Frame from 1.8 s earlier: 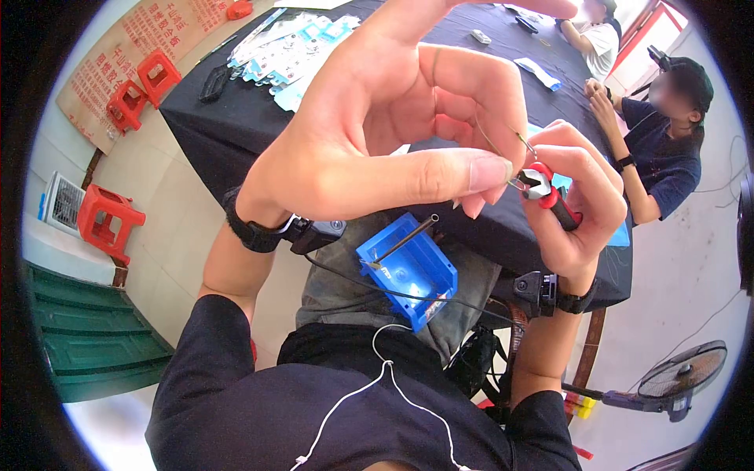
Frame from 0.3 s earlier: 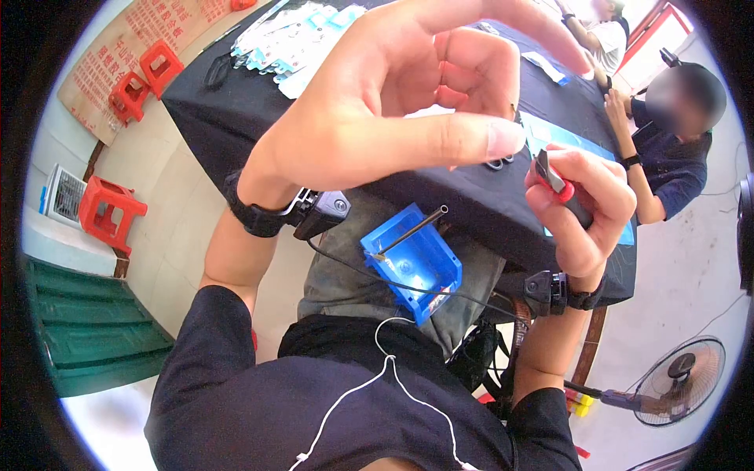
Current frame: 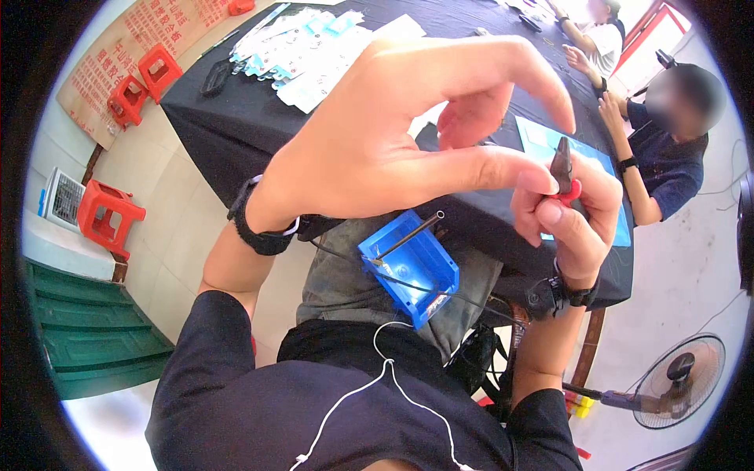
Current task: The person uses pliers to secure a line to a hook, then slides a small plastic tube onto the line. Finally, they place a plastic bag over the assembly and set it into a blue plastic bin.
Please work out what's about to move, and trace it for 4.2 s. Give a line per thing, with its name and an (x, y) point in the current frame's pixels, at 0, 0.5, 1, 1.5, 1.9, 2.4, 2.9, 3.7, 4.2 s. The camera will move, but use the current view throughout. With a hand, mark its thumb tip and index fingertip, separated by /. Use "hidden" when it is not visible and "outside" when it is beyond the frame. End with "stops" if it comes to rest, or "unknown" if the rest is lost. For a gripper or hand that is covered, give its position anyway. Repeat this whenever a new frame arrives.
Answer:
red-handled pliers: (563, 186) (547, 191) (537, 178) (534, 161) (539, 161) (476, 174) (577, 202) (594, 190) (612, 153)
fishing hook with thin line: (563, 162) (553, 156) (548, 130) (535, 112) (547, 107) (434, 83) (492, 126) (517, 145) (544, 141)
left hand: (506, 182)/(541, 106) (501, 208)/(484, 148) (491, 183)/(437, 158) (497, 140)/(405, 155) (505, 104)/(436, 125) outside/(458, 27) (462, 28)/(506, 63) (530, 121)/(532, 111) (516, 135)/(558, 116)
right hand: (538, 213)/(528, 192) (553, 224)/(509, 219) (570, 212)/(509, 242) (566, 183)/(513, 224) (551, 178)/(508, 201) (470, 183)/(478, 158) (492, 151)/(551, 147) (512, 149)/(564, 149) (531, 151)/(568, 132)

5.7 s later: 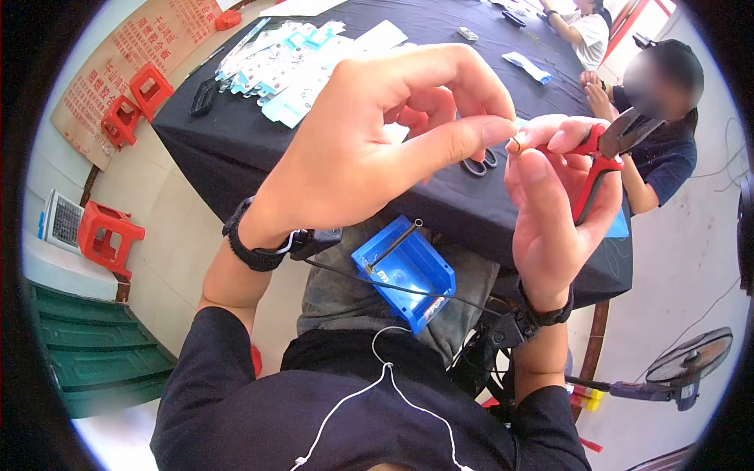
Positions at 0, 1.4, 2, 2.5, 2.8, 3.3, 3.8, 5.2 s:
red-handled pliers: (602, 151) (592, 140) (602, 144) (579, 126) (542, 157) (539, 170) (541, 173) (546, 148)
fishing hook with thin line: (516, 142) (506, 139) (514, 140) (502, 135) (498, 121) (507, 130) (507, 133) (505, 102)
left hand: (487, 141)/(493, 124) (501, 152)/(514, 103) (538, 101)/(509, 63) (516, 97)/(491, 36) (473, 129)/(515, 71) (467, 137)/(518, 72) (467, 138)/(519, 75) (463, 109)/(488, 43)
right hand: (517, 157)/(561, 128) (513, 138)/(550, 122) (524, 142)/(560, 128) (535, 145)/(542, 131) (512, 170)/(515, 155) (510, 174)/(520, 154) (514, 174)/(523, 155) (515, 150)/(529, 134)

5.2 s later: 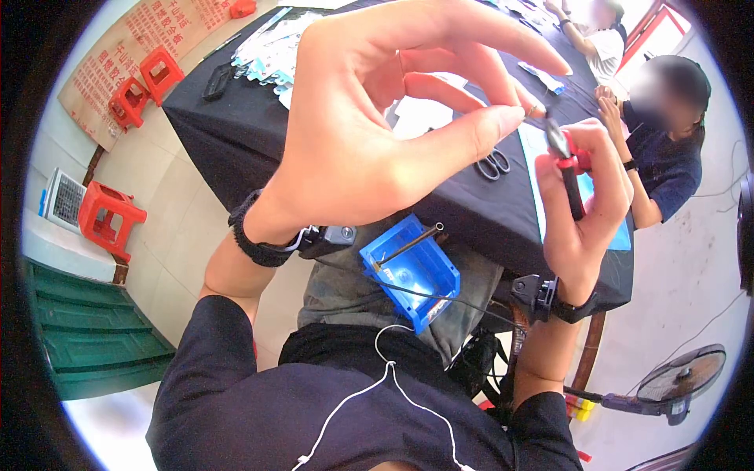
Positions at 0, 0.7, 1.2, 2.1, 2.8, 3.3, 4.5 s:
red-handled pliers: (567, 159) (613, 192) (609, 194) (548, 162) (543, 159) (532, 160) (533, 196)
fishing hook with thin line: (535, 112) (535, 148) (532, 150) (545, 127) (549, 115) (537, 115) (543, 136)
left hand: (501, 115)/(529, 56) (526, 154)/(550, 83) (504, 152)/(539, 102) (509, 133)/(507, 64) (505, 122)/(519, 78) (516, 121)/(540, 90) (490, 146)/(465, 127)
right hand: (538, 158)/(552, 144) (531, 153)/(583, 157) (534, 156)/(579, 156) (492, 152)/(526, 138) (507, 146)/(525, 136) (492, 157)/(504, 150) (518, 231)/(504, 206)

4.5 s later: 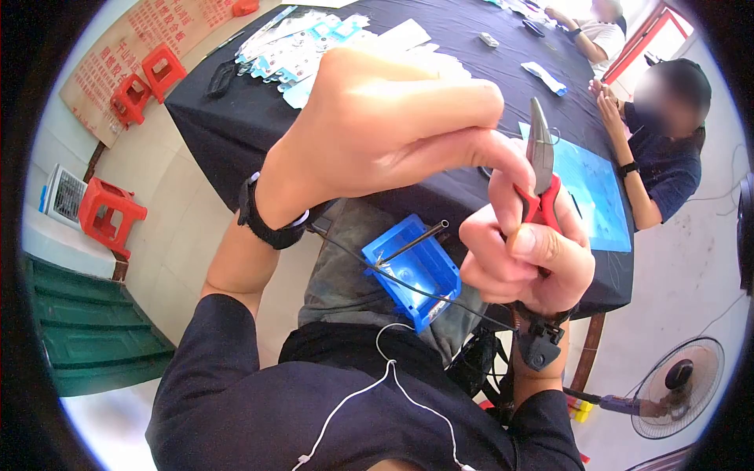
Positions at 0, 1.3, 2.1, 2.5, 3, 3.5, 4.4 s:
red-handled pliers: (540, 194) (578, 154) (537, 207) (534, 195) (536, 187) (569, 175) (557, 152)
fishing hook with thin line: (550, 137) (556, 109) (545, 158) (550, 151) (551, 148) (580, 139) (551, 115)
left hand: (498, 145)/(474, 126) outside/(548, 56) (507, 172)/(388, 138) (514, 158)/(391, 143) (512, 151)/(399, 144) (527, 164)/(520, 99) (508, 129)/(520, 110)
right hand: (526, 229)/(511, 204) (552, 189)/(531, 174) (527, 257)/(505, 256) (539, 258)/(508, 236) (537, 251)/(506, 225) (520, 182)/(520, 174) (536, 160)/(544, 131)

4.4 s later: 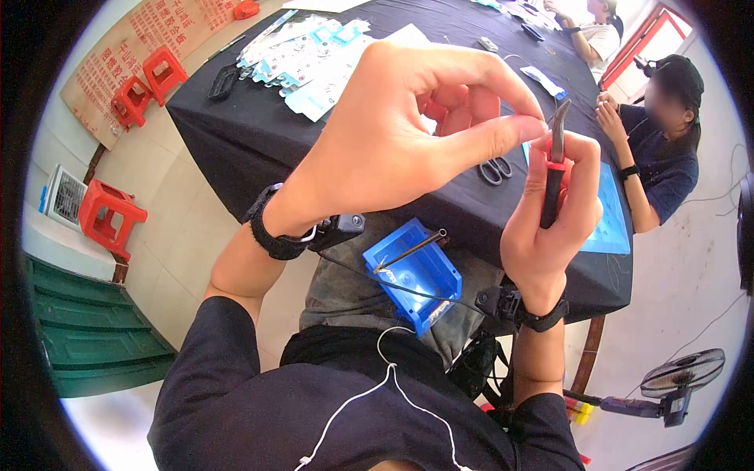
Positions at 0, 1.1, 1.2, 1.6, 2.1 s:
red-handled pliers: (555, 162) (527, 156) (524, 157) (511, 148) (511, 148)
fishing hook with thin line: (550, 122) (486, 96) (486, 95) (472, 93) (471, 76)
black scissors: (492, 168) (492, 168) (492, 168) (477, 155) (494, 156)
left hand: (508, 137)/(519, 119) (480, 105)/(472, 100) (477, 103)/(469, 100) (469, 102)/(455, 99) (467, 86)/(458, 86)
right hand: (535, 167)/(542, 138) (526, 156)/(539, 148) (522, 159)/(537, 150) (499, 156)/(513, 142) (521, 170)/(530, 150)

